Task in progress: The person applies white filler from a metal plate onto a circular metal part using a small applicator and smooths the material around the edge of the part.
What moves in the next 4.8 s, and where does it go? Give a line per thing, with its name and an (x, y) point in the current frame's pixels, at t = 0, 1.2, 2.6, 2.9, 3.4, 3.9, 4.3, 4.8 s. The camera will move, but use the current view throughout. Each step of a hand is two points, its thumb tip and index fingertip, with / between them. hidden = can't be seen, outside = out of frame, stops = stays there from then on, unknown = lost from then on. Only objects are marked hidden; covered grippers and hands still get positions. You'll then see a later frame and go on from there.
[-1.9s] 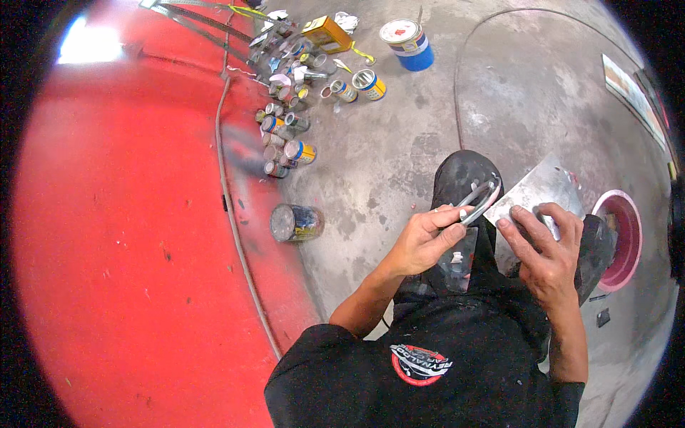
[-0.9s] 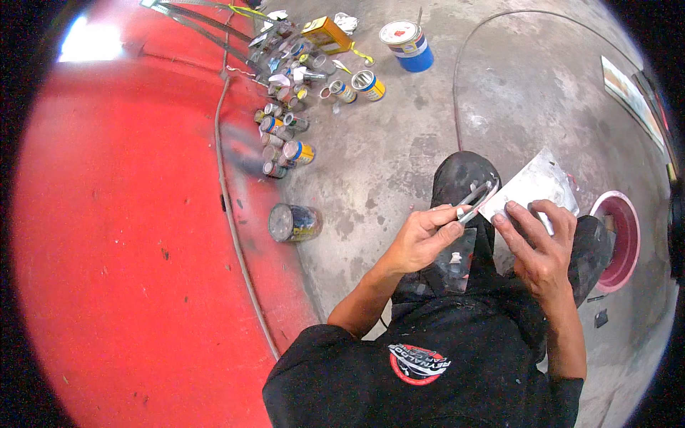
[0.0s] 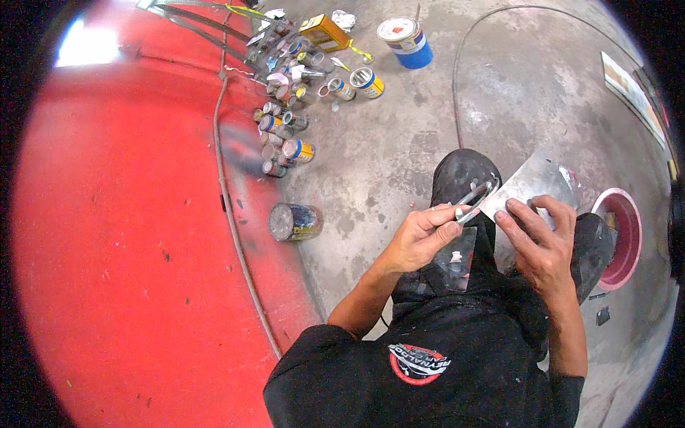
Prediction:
gray metal ring: (476, 202) (475, 191) (465, 190) (467, 189) (459, 187) (469, 196) stops
flat metal filler spreader: (531, 201) (523, 190) (518, 188) (523, 191) (545, 205) (531, 189) (525, 184) (536, 188)
left hand: (458, 226)/(468, 207) (454, 216)/(467, 200) (445, 213)/(460, 202) (443, 209)/(461, 202) (417, 192)/(444, 184) (433, 211)/(458, 200) (437, 217)/(459, 206) (434, 216)/(453, 200)
right hand: (518, 236)/(506, 215) (504, 235)/(493, 212) (499, 236)/(489, 210) (501, 238)/(492, 212) (530, 230)/(525, 210) (507, 237)/(500, 212) (503, 234)/(494, 208) (513, 238)/(506, 210)

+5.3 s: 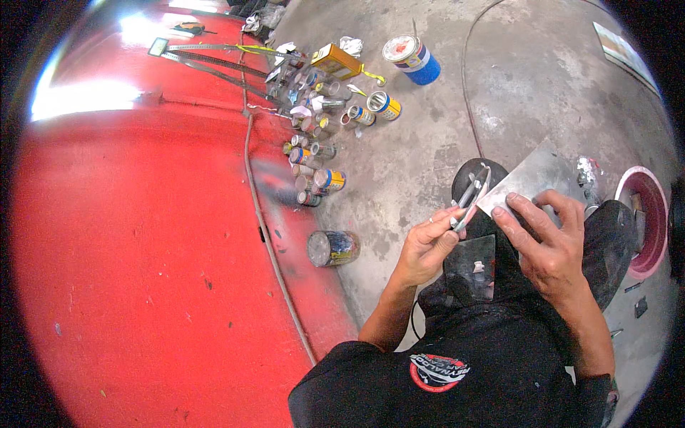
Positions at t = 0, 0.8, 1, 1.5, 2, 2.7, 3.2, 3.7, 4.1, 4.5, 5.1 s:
gray metal ring: (471, 198) (473, 209) (472, 207) (475, 205) (475, 209) (476, 209) (476, 209) (474, 206) (477, 203) (477, 204) (456, 191)
flat metal filler spreader: (535, 194) (527, 189) (531, 195) (531, 187) (534, 190) (532, 187) (533, 191) (526, 188) (529, 187) (529, 190) (540, 219)
right hand: (523, 240)/(506, 210) (517, 243)/(501, 219) (520, 248)/(505, 225) (518, 249)/(504, 221) (521, 246)/(507, 221) (518, 246)/(502, 220) (519, 245)/(504, 219) (513, 246)/(499, 220) (516, 246)/(500, 221) (517, 246)/(501, 222) (574, 200)/(580, 164)

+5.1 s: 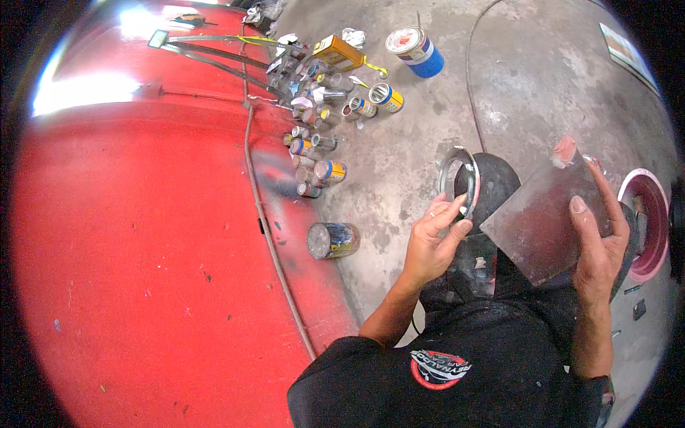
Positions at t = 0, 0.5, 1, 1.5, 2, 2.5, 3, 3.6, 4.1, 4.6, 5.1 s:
gray metal ring: (459, 185) (464, 187) (478, 195) (481, 201) (480, 195) (482, 205) (471, 181) (465, 174) (464, 178) (463, 196) (461, 197)
flat metal filler spreader: (546, 217) (543, 210) (604, 180) (550, 197) (538, 185) (544, 195) (585, 199) (596, 199) (589, 201) (585, 211) (580, 214)
left hand: (468, 225)/(465, 197) (475, 234)/(475, 204) (469, 234)/(473, 212) (456, 222)/(475, 208) (471, 225)/(481, 208) (453, 222)/(475, 209) (437, 202)/(456, 186) (424, 197)/(442, 182) (421, 195)/(444, 182) (423, 199)/(445, 193) (419, 197)/(443, 196)
right hand: (580, 199)/(588, 163) (571, 198)/(579, 160) (632, 198)/(648, 171) (544, 237)/(529, 205) (525, 241)/(507, 211) (536, 242)/(519, 217) (597, 223)/(588, 193) (600, 226)/(594, 195) (595, 228)/(590, 196) (594, 222)/(597, 202) (591, 223)/(591, 204)

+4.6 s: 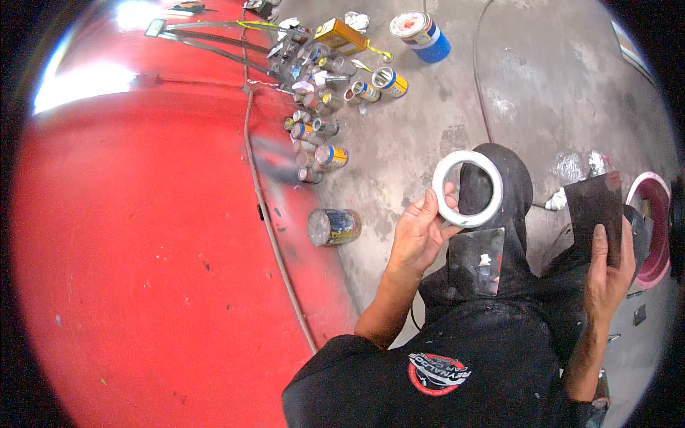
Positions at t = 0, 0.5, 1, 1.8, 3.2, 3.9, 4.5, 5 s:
gray metal ring: (468, 189) (466, 191) (467, 196) (470, 197) (461, 196) (472, 210) (477, 221) (468, 213)
flat metal filler spreader: (595, 215) (590, 218) (554, 205) (554, 219) (550, 196) (558, 230) (557, 231) (562, 233)
left hand: (425, 191)/(449, 185) (421, 189)/(447, 188) (440, 168)/(459, 181) (451, 164)/(470, 179) (433, 159)/(455, 178) (467, 168)/(480, 195) (482, 178)/(491, 202) (462, 170)/(475, 195)
right hand: (604, 228)/(608, 206) (601, 228)/(602, 208) (547, 235)/(532, 206) (542, 211)/(497, 185) (545, 226)/(528, 197) (547, 240)/(503, 209) (545, 239)/(500, 215) (560, 246)/(516, 209)

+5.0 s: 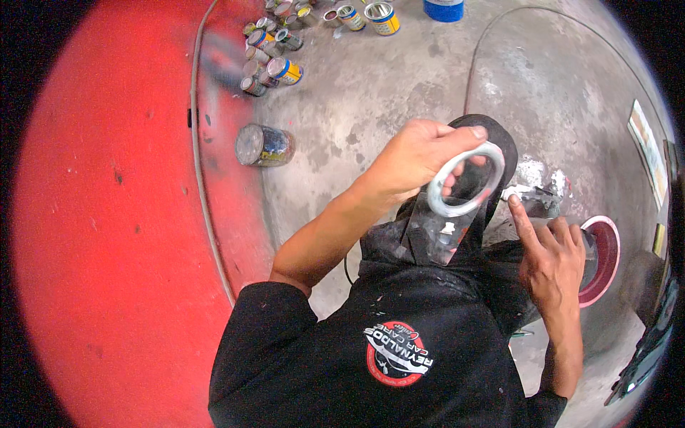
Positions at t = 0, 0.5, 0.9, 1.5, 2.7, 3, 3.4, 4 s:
gray metal ring: (466, 179) (457, 175) (458, 174) (460, 173) (465, 139) (465, 129) stops
flat metal filler spreader: (546, 235) (516, 231) (513, 234) (516, 234) (553, 233) (545, 233) (541, 229) (542, 241)
left hand: (480, 133)/(476, 163) (455, 118)/(463, 154) (453, 115)/(463, 151) (451, 113)/(463, 149) (410, 120)/(436, 130) (421, 133)/(440, 130) (426, 141)/(443, 132) (430, 150)/(444, 136)
right hand: (535, 244)/(512, 195) (516, 241)/(493, 190) (509, 242)/(484, 199) (508, 245)/(484, 201) (558, 249)/(580, 189) (552, 251)/(571, 195) (550, 241)/(579, 196) (564, 230)/(595, 206)

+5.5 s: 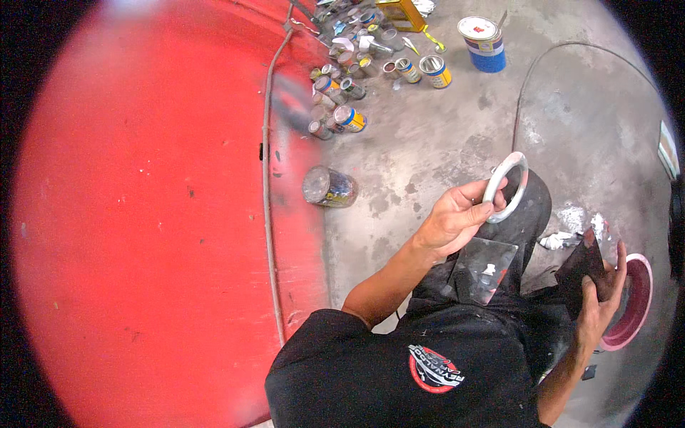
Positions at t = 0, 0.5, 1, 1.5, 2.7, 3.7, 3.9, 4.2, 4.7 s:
gray metal ring: (505, 187) (514, 194) (517, 198) (519, 200) (534, 209) (539, 209) (531, 203) (538, 215) (536, 218)
flat metal filler spreader: (582, 270) (588, 263) (550, 244) (548, 222) (589, 253) (565, 252) (560, 263) (542, 268) (540, 267)
left hand: (487, 209)/(501, 184) (493, 208)/(508, 191) (498, 216)/(514, 203) (503, 223)/(519, 202) (508, 220)/(524, 195) (519, 239)/(531, 205) (515, 238)/(524, 203) (518, 246)/(529, 213) (516, 247)/(528, 217)
right hand: (588, 279)/(617, 243) (589, 277)/(619, 237) (558, 266)/(567, 218) (534, 246)/(535, 212) (585, 267)/(623, 226) (564, 267)/(576, 236) (575, 285)/(582, 217) (562, 283)/(553, 218) (553, 282)/(536, 226)

